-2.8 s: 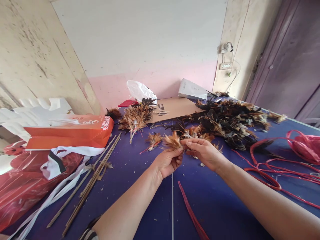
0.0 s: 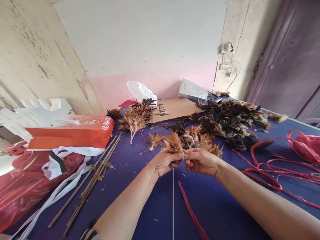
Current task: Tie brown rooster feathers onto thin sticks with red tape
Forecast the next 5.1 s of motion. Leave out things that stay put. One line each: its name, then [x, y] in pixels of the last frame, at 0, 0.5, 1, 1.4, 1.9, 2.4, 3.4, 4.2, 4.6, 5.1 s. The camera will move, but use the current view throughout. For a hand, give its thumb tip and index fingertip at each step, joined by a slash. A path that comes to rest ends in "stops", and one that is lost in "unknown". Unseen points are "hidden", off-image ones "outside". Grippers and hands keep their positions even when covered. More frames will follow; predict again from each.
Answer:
small bunch of brown rooster feathers: [174, 144] [174, 144] [178, 137] [177, 138] [181, 143] [175, 140] [173, 139] [173, 140] [175, 140] [178, 142]
left hand: [184, 155]/[187, 153] [182, 151]/[185, 152] [185, 150]/[187, 151] [182, 147]/[184, 148] [188, 153]/[190, 155] [181, 147]/[182, 149] [178, 146]/[179, 147] [179, 147]/[179, 149] [181, 148]/[181, 150] [184, 150]/[185, 152]
right hand: [184, 155]/[187, 157] [182, 156]/[185, 158] [187, 149]/[190, 151] [183, 151]/[185, 155] [186, 149]/[189, 152] [183, 156]/[181, 138] [206, 138]/[205, 141] [206, 144]/[201, 144] [205, 144]/[202, 144] [199, 144]/[197, 144]

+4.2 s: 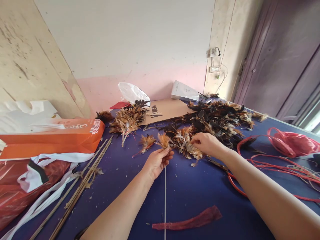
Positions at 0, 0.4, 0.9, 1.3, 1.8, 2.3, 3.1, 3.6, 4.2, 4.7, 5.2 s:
small bunch of brown rooster feathers: [164, 141] [166, 142] [169, 143] [170, 145] [171, 146] [174, 148] [169, 143] [169, 142] [166, 142] [172, 143] [169, 143]
left hand: [170, 148]/[170, 150] [172, 149]/[173, 151] [175, 151]/[176, 153] [175, 153]/[176, 153] [175, 154]/[176, 154] [177, 157]/[180, 159] [174, 151]/[176, 151] [175, 151]/[178, 150] [172, 148]/[173, 149] [177, 152]/[179, 153] [173, 150]/[174, 152]
right hand: [196, 144]/[192, 144] [195, 144]/[193, 144] [189, 145]/[187, 145] [186, 146]/[184, 146] [186, 154]/[182, 156] [183, 154]/[183, 158] [179, 150]/[186, 158] [176, 155]/[178, 158] [177, 149]/[178, 152] [178, 153]/[181, 159] [177, 154]/[176, 158]

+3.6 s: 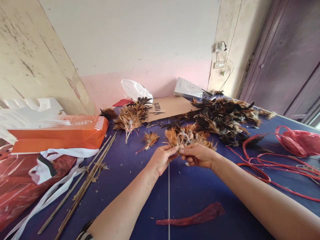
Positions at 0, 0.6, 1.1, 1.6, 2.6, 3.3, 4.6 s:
small bunch of brown rooster feathers: [173, 139] [170, 139] [176, 141] [173, 140] [177, 141] [171, 139] [181, 142]
left hand: [179, 147]/[182, 147] [176, 145]/[177, 146] [181, 149]/[183, 151] [177, 147]/[178, 149] [182, 151]/[183, 152] [175, 147]/[177, 148] [186, 152]/[188, 151]
right hand: [180, 152]/[182, 155] [181, 146]/[182, 149] [182, 150]/[184, 156] [181, 151]/[180, 156] [183, 147]/[182, 147] unknown

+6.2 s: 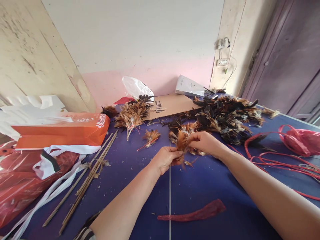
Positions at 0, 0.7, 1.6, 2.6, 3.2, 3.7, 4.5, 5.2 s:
small bunch of brown rooster feathers: [181, 143] [177, 135] [170, 134] [167, 134] [167, 134] [164, 135] [175, 137] [159, 138]
left hand: [185, 151]/[184, 154] [183, 145]/[182, 148] [176, 142]/[178, 143] [171, 140]/[174, 141] [170, 140]/[173, 141] [168, 141]/[171, 141] [180, 146]/[180, 146] [166, 146]/[168, 146]
right hand: [190, 145]/[188, 145] [181, 142]/[182, 144] [180, 142]/[178, 139] [175, 152]/[172, 141] [178, 152]/[177, 148] [176, 152]/[175, 151] [184, 144]/[181, 145] [172, 154]/[174, 155]

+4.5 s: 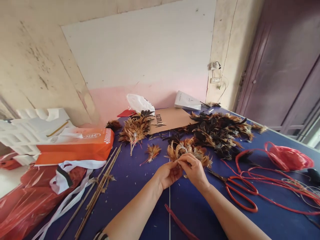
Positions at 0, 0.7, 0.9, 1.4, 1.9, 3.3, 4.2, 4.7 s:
small bunch of brown rooster feathers: [174, 154] [160, 155] [160, 154] [159, 153] [167, 156] [169, 159] [157, 153] [157, 152]
red plastic tape strip: [182, 226] [182, 226] [182, 226] [182, 226] [182, 226] [182, 226] outside [194, 236]
left hand: [178, 162]/[178, 163] [167, 163]/[168, 162] [165, 162]/[166, 161] [166, 162]/[168, 161] [171, 166]/[174, 170] [171, 167]/[174, 169] [164, 161]/[165, 161] [163, 161]/[164, 160]
right hand: [181, 161]/[178, 162] [171, 170]/[173, 171] [173, 168]/[175, 170] [174, 163]/[172, 165] [173, 167]/[173, 172] [174, 170]/[178, 171] [173, 203]/[172, 206] [170, 216]/[171, 213]

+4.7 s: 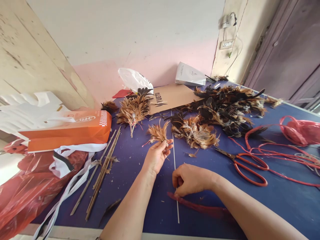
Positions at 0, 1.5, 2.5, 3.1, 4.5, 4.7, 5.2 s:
small bunch of brown rooster feathers: [159, 133] [173, 137] [174, 138] [185, 164] [177, 145] [181, 148] hidden
red plastic tape strip: [200, 208] [187, 181] [186, 154] [198, 192] [194, 199] stops
left hand: [167, 142]/[168, 141] [177, 147]/[180, 145] [177, 147]/[179, 149] [182, 177]/[185, 177] [181, 154]/[182, 158] [184, 157]/[184, 161] [186, 169]/[185, 175]
right hand: [178, 195]/[177, 192] [178, 151]/[180, 155] [185, 148]/[184, 151] [246, 121]/[245, 121] [192, 138]/[191, 142] [192, 138]/[191, 142] [178, 161]/[178, 167]

